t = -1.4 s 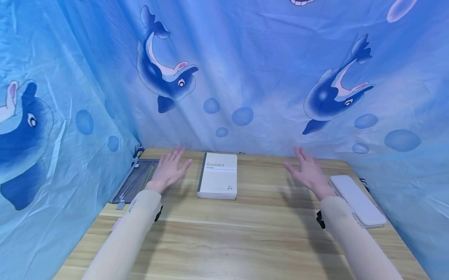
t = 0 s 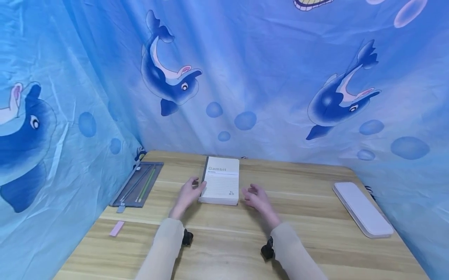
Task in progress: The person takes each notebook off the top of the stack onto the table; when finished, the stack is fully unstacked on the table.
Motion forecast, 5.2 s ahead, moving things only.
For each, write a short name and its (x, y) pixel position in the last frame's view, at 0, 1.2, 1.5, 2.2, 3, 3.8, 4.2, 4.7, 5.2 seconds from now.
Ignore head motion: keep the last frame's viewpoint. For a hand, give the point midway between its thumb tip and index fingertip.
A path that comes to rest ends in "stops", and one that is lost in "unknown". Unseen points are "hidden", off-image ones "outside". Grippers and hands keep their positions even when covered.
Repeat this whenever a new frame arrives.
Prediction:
beige notebook with dark spine: (221, 177) (221, 177) (221, 177) (219, 178) (198, 177) (181, 177) stops
left hand: (196, 181) (199, 187) (199, 187) (193, 187) (172, 185) (154, 185) (156, 186) (157, 187) (158, 190)
right hand: (244, 188) (231, 191) stops

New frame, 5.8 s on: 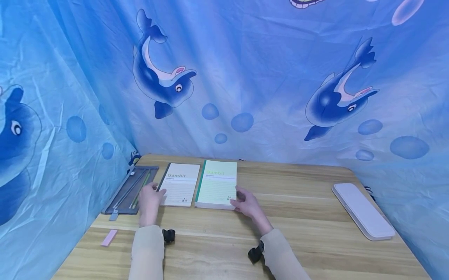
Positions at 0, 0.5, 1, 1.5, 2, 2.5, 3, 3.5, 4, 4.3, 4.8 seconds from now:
light green notebook: (217, 182) (217, 182) (217, 182) (217, 182) (218, 183) (223, 183) (239, 182) (258, 184) (259, 186) stops
left hand: (154, 189) (182, 186) (194, 193) stops
right hand: (230, 197) (230, 196) (230, 197) (229, 198) (229, 201) (236, 200) (253, 199) (272, 201) (273, 204) (271, 206) (270, 208)

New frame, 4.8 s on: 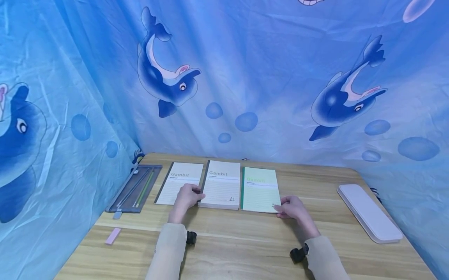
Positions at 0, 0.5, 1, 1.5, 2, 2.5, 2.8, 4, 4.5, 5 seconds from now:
beige notebook with dark spine: (221, 183) (221, 183) (221, 183) (221, 183) (221, 183) (221, 183) (220, 183) (235, 185) (261, 184) (289, 189)
right hand: (274, 209) (275, 209) (278, 205) (262, 193) (237, 189) (230, 198) (231, 197) (250, 192) (275, 191) (306, 196)

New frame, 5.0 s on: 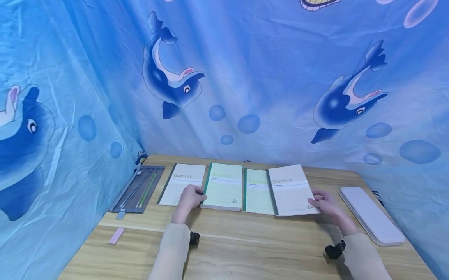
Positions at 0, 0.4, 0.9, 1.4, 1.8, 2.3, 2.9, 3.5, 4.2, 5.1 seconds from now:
beige notebook with dark spine: (291, 191) (304, 194) stops
right hand: (308, 198) (322, 202) (325, 205) (325, 206) (325, 206) (307, 194) (266, 189) (240, 190) stops

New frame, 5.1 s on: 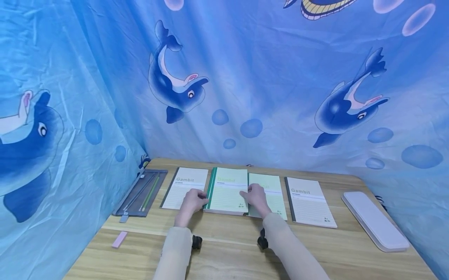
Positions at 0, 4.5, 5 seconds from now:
light green notebook: (229, 190) hidden (326, 258)

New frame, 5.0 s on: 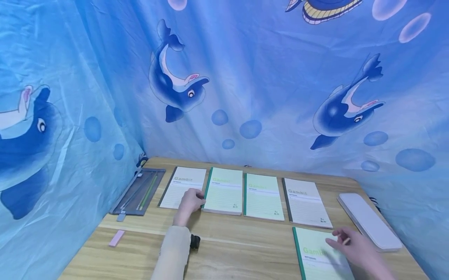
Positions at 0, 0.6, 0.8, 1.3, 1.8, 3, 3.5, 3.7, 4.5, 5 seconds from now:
light green notebook: (224, 190) (224, 190) (224, 190) (224, 190) (224, 190) (224, 190) (224, 190) (225, 190) (234, 191) (239, 193)
right hand: (328, 241) (292, 211) (281, 204) (259, 193) (241, 192) (234, 196) (235, 195) (235, 194) (246, 191) (252, 193)

